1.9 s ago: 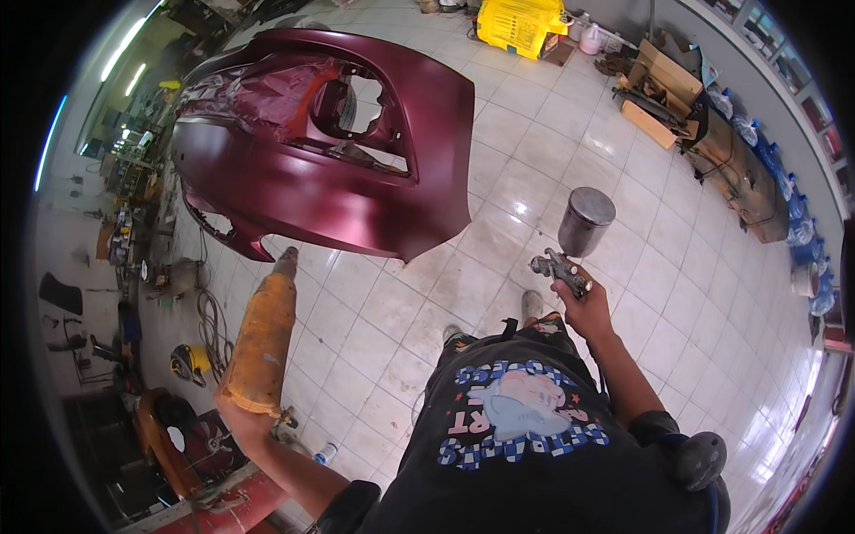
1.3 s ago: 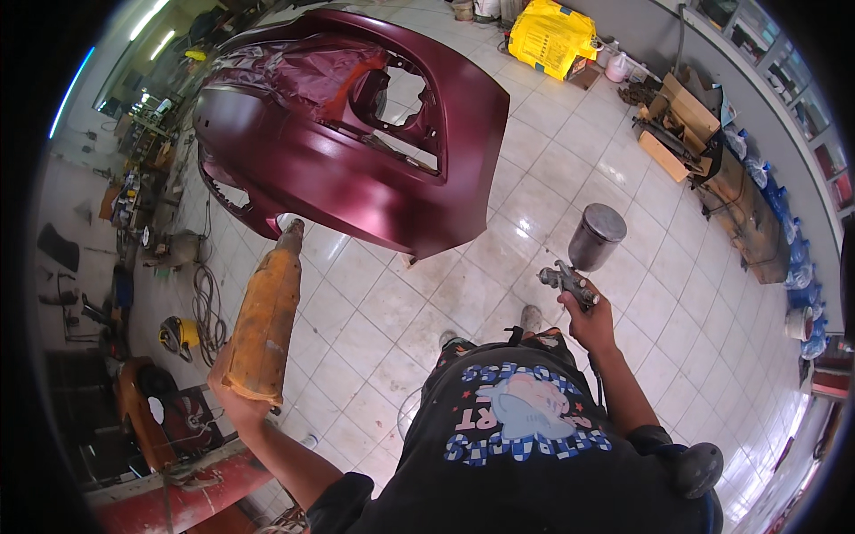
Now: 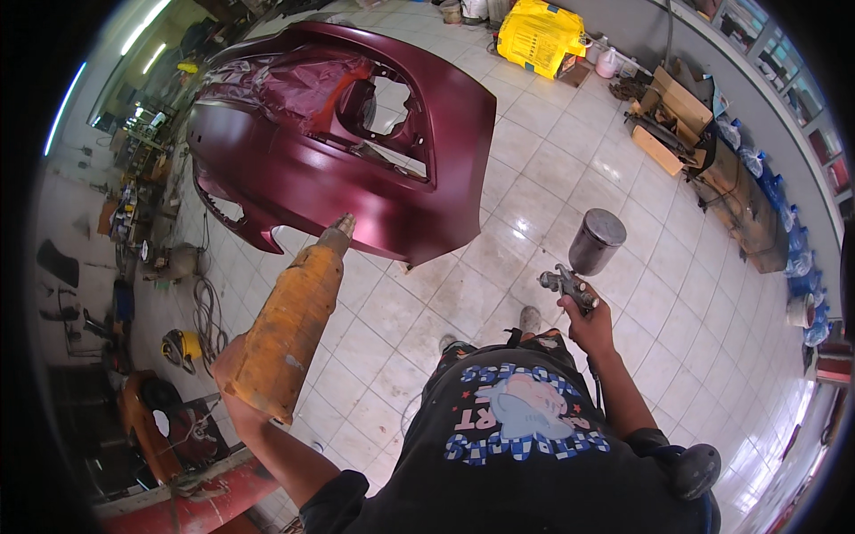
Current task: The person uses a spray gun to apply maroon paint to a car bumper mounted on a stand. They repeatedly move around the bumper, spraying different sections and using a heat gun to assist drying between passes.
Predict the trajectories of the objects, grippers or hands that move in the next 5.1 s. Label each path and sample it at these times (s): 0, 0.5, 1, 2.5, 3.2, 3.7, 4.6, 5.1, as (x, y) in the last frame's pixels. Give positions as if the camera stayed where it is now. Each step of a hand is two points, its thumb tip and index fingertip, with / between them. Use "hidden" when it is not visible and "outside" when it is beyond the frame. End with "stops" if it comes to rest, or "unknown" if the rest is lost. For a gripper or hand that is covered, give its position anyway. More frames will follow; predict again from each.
orange heat gun: (289, 324) (299, 320) (271, 302) (267, 297) (287, 312) (272, 305) (265, 312) (240, 321)
metal paint spray gun with cup: (581, 270) (585, 270) (585, 267) (578, 267) (580, 267) (577, 267) (575, 264) (574, 252)
left hand: (288, 369)/(262, 348) (298, 365)/(273, 338) (271, 348)/(249, 324) (267, 345)/(241, 318) (271, 360)/(244, 320) (252, 354)/(239, 326) (269, 351)/(242, 327) (256, 361)/(226, 343)
right hand: (563, 301)/(568, 281) (568, 299)/(572, 279) (567, 296)/(571, 278) (558, 298)/(565, 277) (560, 298)/(567, 276) (560, 298)/(566, 276) (557, 295)/(564, 276) (556, 282)/(562, 261)

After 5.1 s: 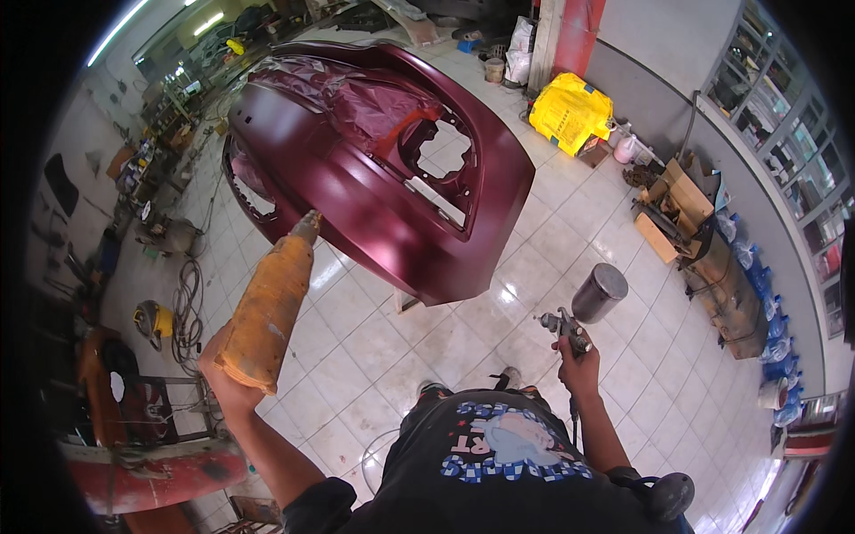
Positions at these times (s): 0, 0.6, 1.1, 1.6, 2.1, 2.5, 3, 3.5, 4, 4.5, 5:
orange heat gun: (269, 310) (245, 334) (227, 338) (227, 341) (225, 345) (221, 340) (233, 315) (225, 297) (240, 304) (252, 321) (259, 318)
metal paint spray gun with cup: (580, 316) (506, 203) (458, 155) (465, 127) (484, 106) (500, 155) (521, 125) (519, 197) (480, 233) (495, 226) (478, 132)
left hand: (275, 355)/(246, 327) (244, 367)/(226, 351) (225, 368)/(210, 352) (224, 372)/(208, 357) (224, 378)/(209, 366) (225, 381)/(210, 372) (224, 347)/(211, 337) (209, 313)/(201, 301) (227, 325)/(225, 289) (234, 338)/(236, 302) (241, 334)/(241, 300)
right hand: (560, 340)/(567, 323) (475, 238)/(486, 215) (428, 185)/(444, 156) (441, 161)/(457, 134) (469, 145)/(476, 120) (508, 196)/(498, 170) (507, 168)/(514, 136) (483, 230)/(503, 205) (442, 260)/(471, 239) (461, 257)/(484, 233) (444, 181)/(472, 149)

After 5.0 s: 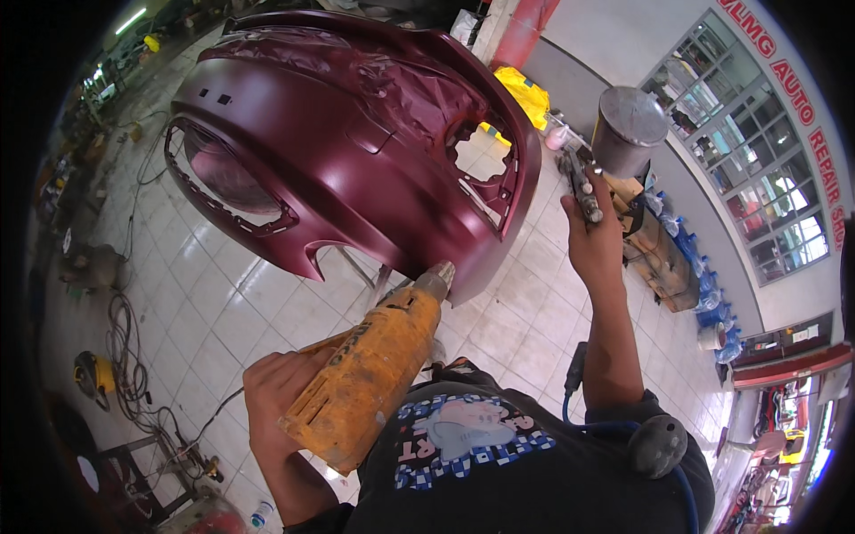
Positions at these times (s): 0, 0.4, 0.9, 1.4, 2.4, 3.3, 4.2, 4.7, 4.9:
orange heat gun: (367, 374) (353, 383) (389, 396) (468, 422) (437, 439) (332, 530) (439, 470) (359, 479) (356, 493)
metal paint spray gun with cup: (601, 166) (582, 271) (609, 285) (632, 293) (640, 279) (649, 136) (625, 111) (627, 189) (643, 149)
left hand: (342, 403)/(325, 356) (326, 406)/(316, 363) (373, 426)/(357, 400) (477, 462)/(443, 449) (451, 482)/(420, 472) outside (476, 514)/(433, 515) outside outside
right hand: (565, 200)/(585, 175) (559, 306)/(565, 290) (590, 315)/(593, 295) (624, 319)/(622, 304) (640, 303)/(632, 298) (658, 159)/(641, 144) (632, 143)/(615, 113) (636, 218)/(624, 202) (641, 176)/(632, 158)

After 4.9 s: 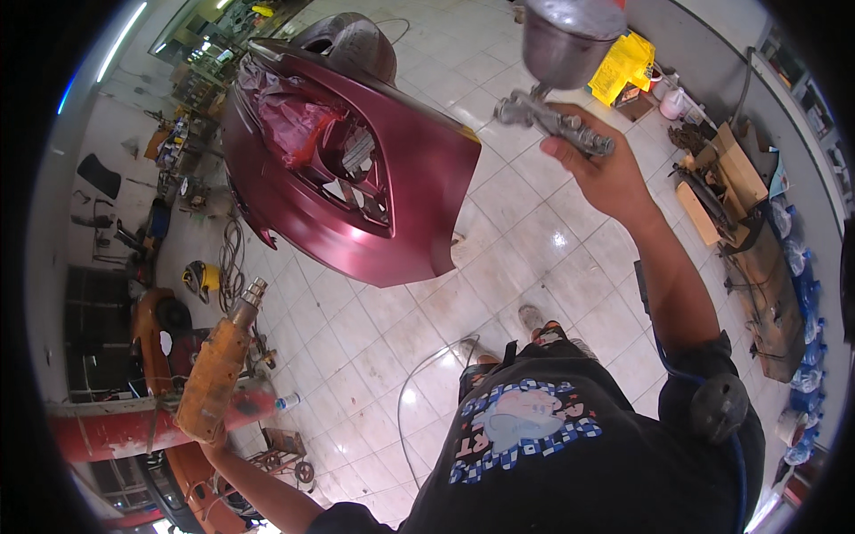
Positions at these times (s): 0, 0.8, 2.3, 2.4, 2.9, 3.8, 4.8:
orange heat gun: (216, 371) (227, 370) (223, 379) (223, 375) (242, 364) (239, 360) (209, 302)
metal paint spray gun with cup: (558, 91) (502, 265) (601, 196) (594, 206) (457, 327) (401, 322) (277, 313)
left hand: (222, 413)/(201, 396) (225, 407)/(202, 391) (222, 412)/(196, 397) (222, 411)/(196, 396) (231, 396)/(207, 383) (229, 386)/(208, 373) (197, 322)/(184, 309)
right hand: (539, 148)/(539, 114) (503, 307)/(501, 278) (568, 226)/(578, 194) (562, 241)/(571, 208) (450, 359)/(455, 333) (389, 348)/(397, 323) (281, 322)/(292, 304)

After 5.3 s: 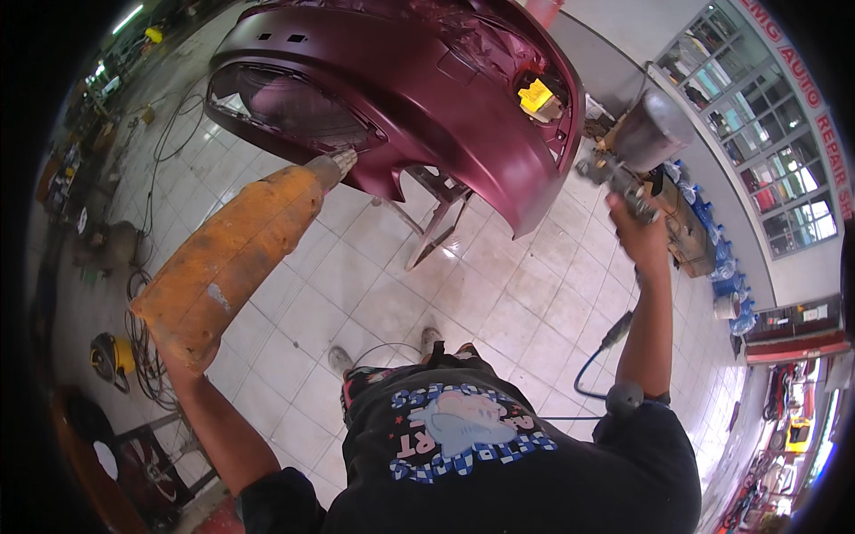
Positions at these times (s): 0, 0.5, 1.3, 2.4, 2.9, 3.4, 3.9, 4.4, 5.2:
orange heat gun: (234, 258) (203, 238) (177, 223) (152, 188) (116, 196) (92, 214) (112, 184) (115, 157) (119, 144)
metal paint spray gun with cup: (628, 167) (503, 217) (460, 151) (369, 309) (200, 213) (170, 141) (202, 183) (337, 313) (172, 111)
left hand: (207, 308)/(179, 283) (170, 274)/(156, 250) (150, 255)/(141, 231) (130, 197)/(120, 177) (109, 217)/(106, 201) (89, 232)/(83, 225) (105, 204)/(104, 198) (103, 179)/(98, 168) (113, 160)/(111, 151)
right hand: (605, 198)/(607, 193) (464, 258)/(484, 229) (422, 198)/(449, 176) (347, 295)/(352, 297) (189, 215)/(200, 207) (158, 155)/(171, 146) (196, 184)/(202, 188) (321, 249)/(341, 269) (161, 121)/(174, 114)

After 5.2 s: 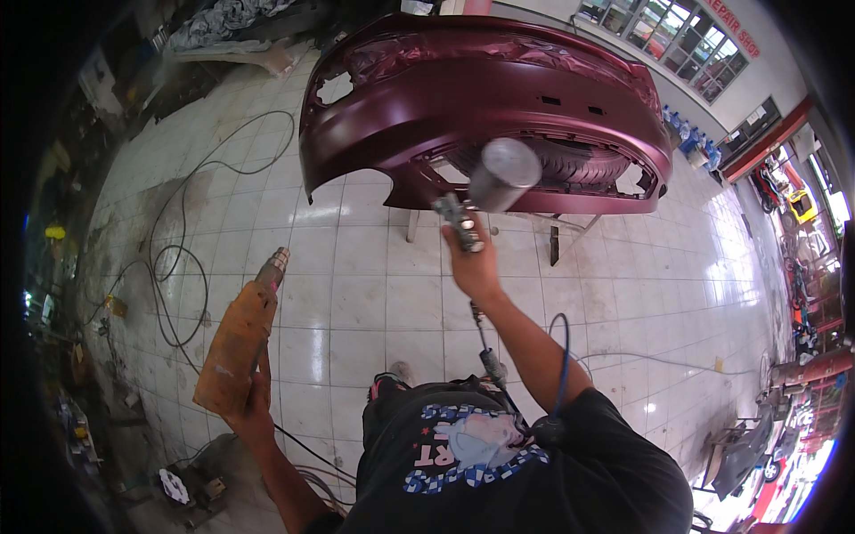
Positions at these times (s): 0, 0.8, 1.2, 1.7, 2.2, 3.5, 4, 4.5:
orange heat gun: (239, 342) (262, 326) (274, 333) (267, 323) (229, 377) (200, 318) (240, 312) (234, 284)
metal paint spray gun with cup: (478, 203) (671, 195) (718, 223) (653, 192) (371, 246) (694, 155) (738, 188) (664, 94)
left hand: (256, 374)/(222, 366) (274, 364)/(250, 358) (299, 370)/(274, 372) (282, 360)/(255, 354) (245, 399)/(223, 395) (217, 346)/(207, 345) (260, 334)/(253, 331) (247, 319)/(241, 313)
right hand: (445, 229)/(460, 211) (649, 196)/(644, 214) (707, 213)/(701, 222) (622, 197)/(628, 194) (360, 266)/(366, 242) (682, 150)/(677, 169) (723, 174)/(721, 184) (652, 92)/(651, 111)

